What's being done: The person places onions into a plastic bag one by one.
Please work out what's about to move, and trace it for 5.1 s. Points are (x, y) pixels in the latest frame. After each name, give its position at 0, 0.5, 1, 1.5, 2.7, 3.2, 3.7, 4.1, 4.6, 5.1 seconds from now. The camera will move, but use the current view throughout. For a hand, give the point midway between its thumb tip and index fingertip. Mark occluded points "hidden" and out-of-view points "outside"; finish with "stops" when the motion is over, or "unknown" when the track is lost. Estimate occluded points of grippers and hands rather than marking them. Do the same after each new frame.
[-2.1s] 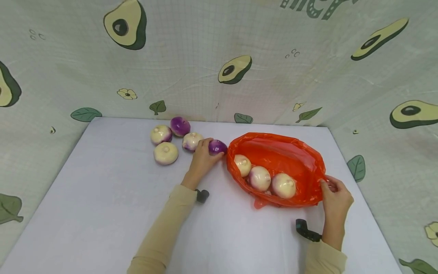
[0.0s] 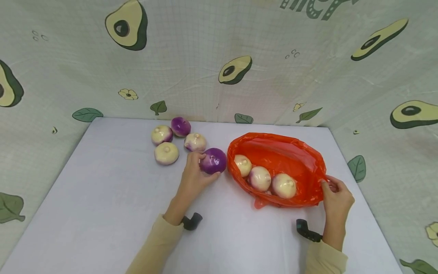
purple and white onion: (213, 161) (236, 161) (264, 164) (278, 168) (284, 175) stops
left hand: (212, 166) (235, 167) (265, 169) (281, 172) (282, 179) (282, 178) (271, 172) (254, 167) (227, 162) (204, 156)

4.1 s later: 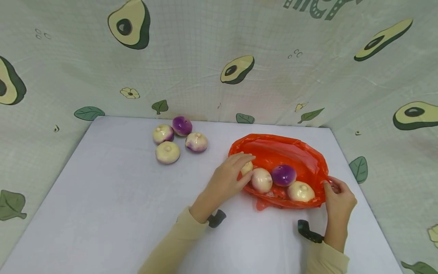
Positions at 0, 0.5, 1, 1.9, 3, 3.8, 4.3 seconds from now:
left hand: (255, 167) (228, 162) (205, 155) (174, 150) (165, 151) (166, 151) (168, 148)

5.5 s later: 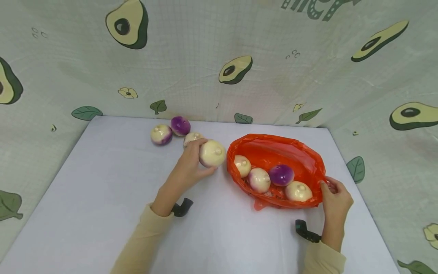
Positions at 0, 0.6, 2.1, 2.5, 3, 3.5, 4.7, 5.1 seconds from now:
purple and white onion: (212, 154) (245, 162) (264, 160) (265, 157) stops
left hand: (211, 155) (250, 163) (267, 164) (267, 169) (259, 163) (225, 152) (195, 142) (196, 142)

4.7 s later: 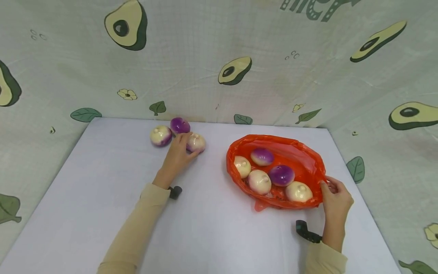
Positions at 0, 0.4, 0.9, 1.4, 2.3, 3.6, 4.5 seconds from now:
purple and white onion: (196, 143) (196, 143) (196, 144) (196, 148) (195, 151) (240, 159) (263, 168)
left hand: (195, 143) (195, 143) (196, 143) (196, 147) (194, 150) (239, 162) (265, 170)

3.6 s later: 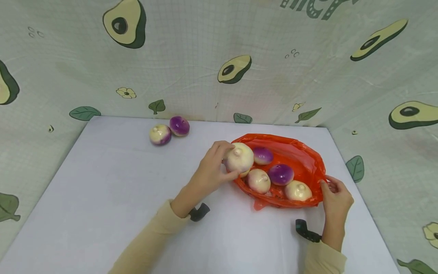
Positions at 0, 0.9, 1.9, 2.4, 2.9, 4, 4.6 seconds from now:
purple and white onion: (239, 158) (262, 167) stops
left hand: (238, 161) (265, 169) (260, 169) (261, 166) (257, 161) (202, 144) (183, 138)

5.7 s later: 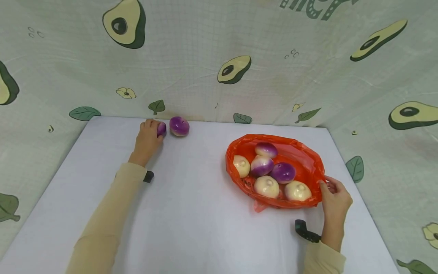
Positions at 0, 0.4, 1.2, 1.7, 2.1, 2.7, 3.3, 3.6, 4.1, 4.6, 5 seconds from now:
purple and white onion: (158, 129) (158, 126) (158, 127) (164, 128) (166, 132) (170, 139) (174, 148) (178, 155) (185, 162) (199, 165) (219, 168)
left hand: (158, 129) (158, 126) (159, 126) (165, 128) (166, 131) (170, 139) (175, 147) (181, 154) (187, 163) (201, 167) (222, 170)

